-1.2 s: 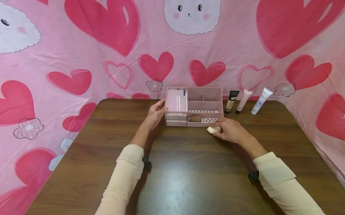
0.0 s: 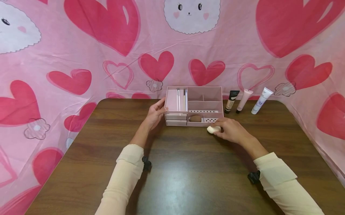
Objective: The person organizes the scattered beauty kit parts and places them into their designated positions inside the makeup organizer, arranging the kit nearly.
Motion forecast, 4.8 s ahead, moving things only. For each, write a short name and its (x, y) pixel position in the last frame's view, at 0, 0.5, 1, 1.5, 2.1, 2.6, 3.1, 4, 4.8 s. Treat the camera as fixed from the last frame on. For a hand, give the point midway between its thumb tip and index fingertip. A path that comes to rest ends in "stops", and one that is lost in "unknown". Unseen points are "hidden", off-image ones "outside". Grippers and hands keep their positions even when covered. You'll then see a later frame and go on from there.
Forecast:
cream makeup sponge: (213, 130) (213, 124) (212, 117) (211, 117) (211, 118) (210, 119) (210, 119) (212, 120) (212, 119)
right hand: (214, 130) (214, 125) (213, 119) (212, 118) (211, 118) (211, 119) (212, 119) (214, 118) (253, 97)

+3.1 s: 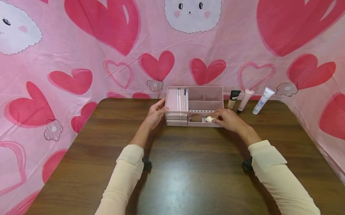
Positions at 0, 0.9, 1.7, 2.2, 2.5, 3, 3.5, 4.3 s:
white cosmetic tube: (263, 100) (263, 100) (263, 100) (263, 100) (262, 100) (262, 101) (266, 94) (260, 71)
right hand: (212, 119) (214, 118) (255, 97) (275, 90) (268, 95) (269, 96) (273, 89) (264, 63)

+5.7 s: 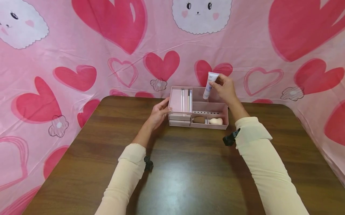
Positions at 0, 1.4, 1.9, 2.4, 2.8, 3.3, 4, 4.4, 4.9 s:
white cosmetic tube: (210, 85) (201, 94) stops
pink cosmetic tube: (250, 106) (250, 106) (250, 106) (250, 106) (250, 106) (250, 106) (250, 106) (237, 107) (237, 107)
right hand: (211, 79) (201, 93) (201, 93) (203, 92) (210, 91) (230, 89) (241, 104) (239, 109) (240, 111)

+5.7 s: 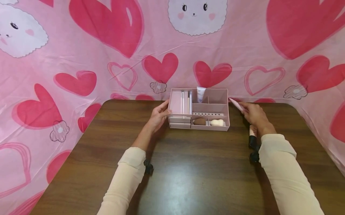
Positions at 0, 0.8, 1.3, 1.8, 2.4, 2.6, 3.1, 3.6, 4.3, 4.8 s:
pink cosmetic tube: (238, 106) (244, 91) (243, 83) (234, 85) (222, 87) (219, 87) (213, 91) (212, 92) (212, 95) (212, 96)
right hand: (242, 107) (248, 92) (243, 83) (235, 86) (223, 86) (221, 86) (215, 91) (213, 93) (213, 93) (216, 91)

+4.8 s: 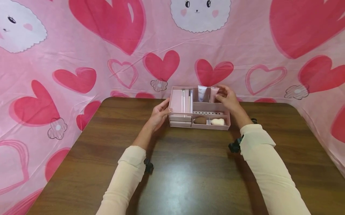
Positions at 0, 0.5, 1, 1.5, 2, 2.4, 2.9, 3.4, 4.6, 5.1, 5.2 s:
black and beige foundation tube: (254, 121) (254, 121) (254, 121) (258, 135) (259, 135) (260, 135) (256, 132) (261, 118) (239, 89) (229, 90) (228, 91)
right hand: (217, 90) (236, 93) (248, 118) (255, 140) (254, 141) (252, 141) (249, 131) (254, 116) (241, 80) (231, 81) (230, 82)

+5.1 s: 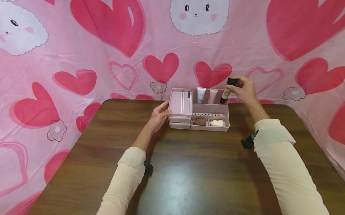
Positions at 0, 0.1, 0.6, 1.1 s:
black and beige foundation tube: (228, 91) (227, 92) (225, 97) (221, 98)
right hand: (229, 83) (229, 84) (226, 90) (224, 92)

